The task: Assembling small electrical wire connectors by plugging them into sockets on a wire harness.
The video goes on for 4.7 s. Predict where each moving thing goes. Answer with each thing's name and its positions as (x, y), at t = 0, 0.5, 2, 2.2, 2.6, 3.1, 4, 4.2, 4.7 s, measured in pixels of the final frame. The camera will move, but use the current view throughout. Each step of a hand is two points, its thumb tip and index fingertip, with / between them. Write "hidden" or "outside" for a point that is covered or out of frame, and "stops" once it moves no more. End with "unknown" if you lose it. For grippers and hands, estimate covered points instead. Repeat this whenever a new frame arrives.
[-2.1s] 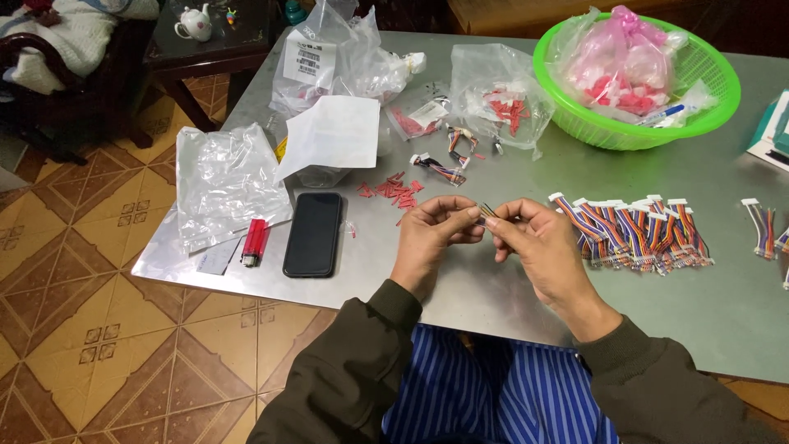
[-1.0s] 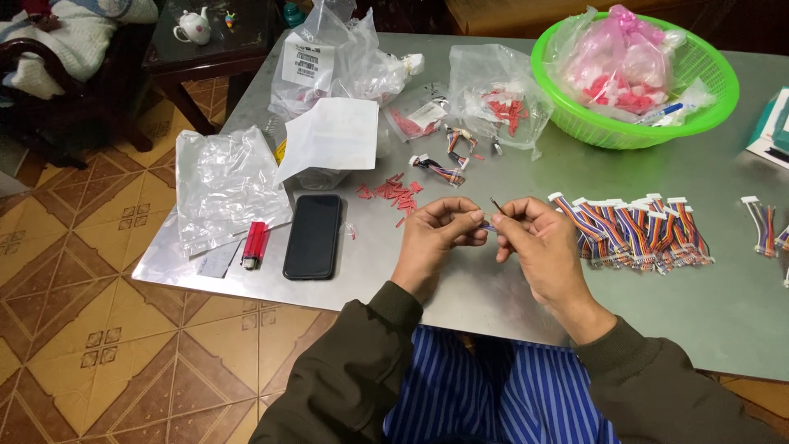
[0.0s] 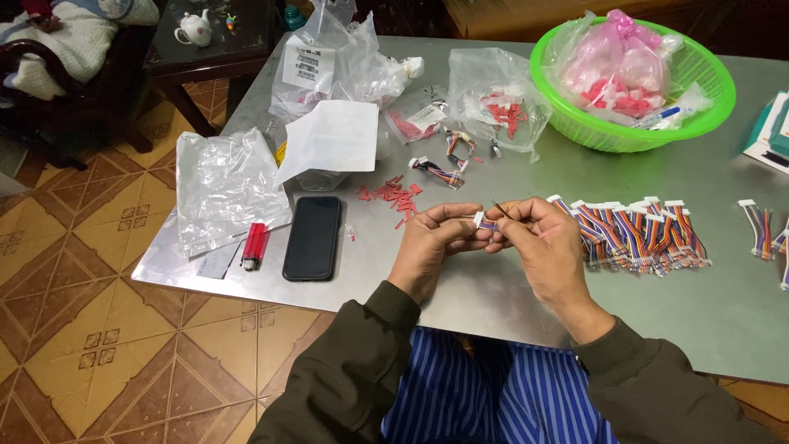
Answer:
right hand: (499, 220)/(499, 221) (499, 222)/(498, 224) (490, 221)/(495, 220) (491, 218)/(495, 221) (490, 219)/(495, 221) (487, 224)/(491, 225) (488, 217)/(489, 216) (483, 227)/(485, 223) (488, 222)/(488, 225)

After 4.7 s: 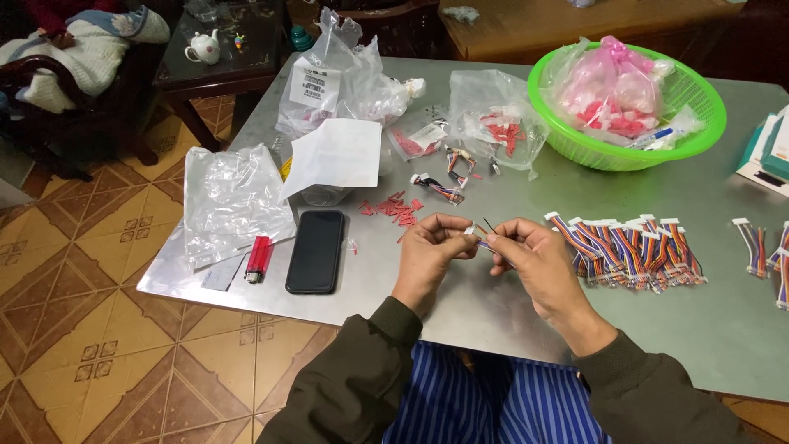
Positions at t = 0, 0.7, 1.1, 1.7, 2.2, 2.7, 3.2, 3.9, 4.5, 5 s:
right hand: (488, 238)/(489, 241) (486, 237)/(488, 243) (488, 238)/(488, 247) (496, 232)/(492, 238) (484, 242)/(483, 235) (490, 236)/(484, 239) (488, 239)/(487, 239) (489, 235)/(491, 235) (509, 224)/(490, 229) (485, 246)/(486, 243)

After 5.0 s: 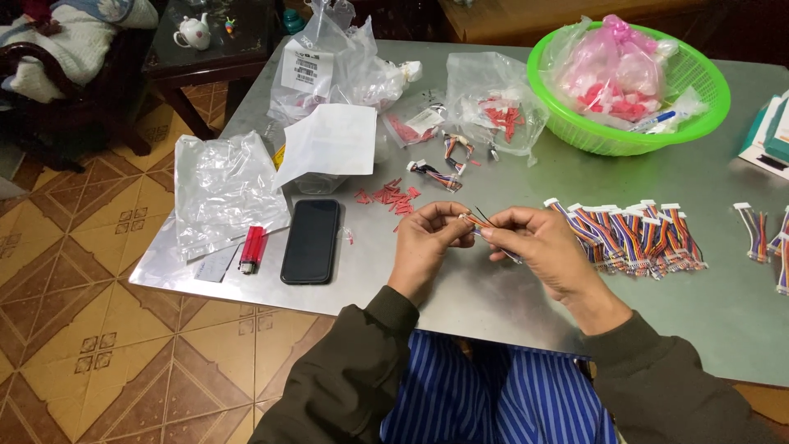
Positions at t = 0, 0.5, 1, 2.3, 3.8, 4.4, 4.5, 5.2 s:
right hand: (482, 233)/(483, 230) (484, 227)/(490, 227) (485, 223)/(490, 225) (481, 225)/(489, 222) (492, 222)/(492, 224) stops

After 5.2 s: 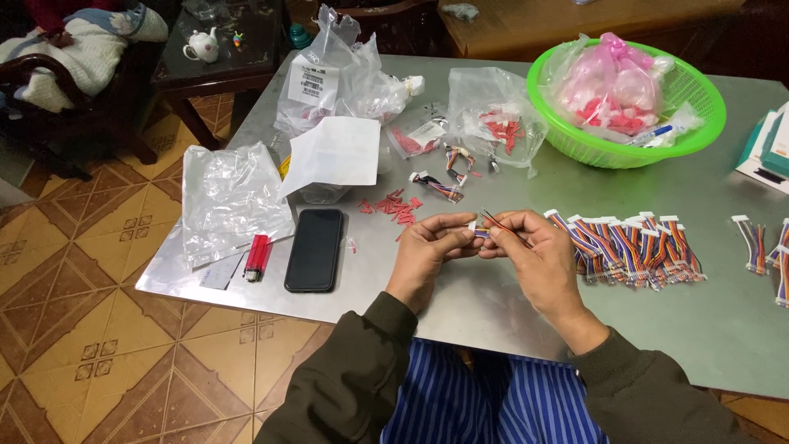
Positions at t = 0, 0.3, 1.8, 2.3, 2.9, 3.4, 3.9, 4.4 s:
right hand: (493, 229)/(493, 233) (490, 232)/(492, 232) (496, 220)/(484, 229) (485, 241)/(489, 234) (486, 238)/(489, 235) (485, 234)/(487, 228) (511, 215)/(498, 225) (494, 233)/(493, 237)

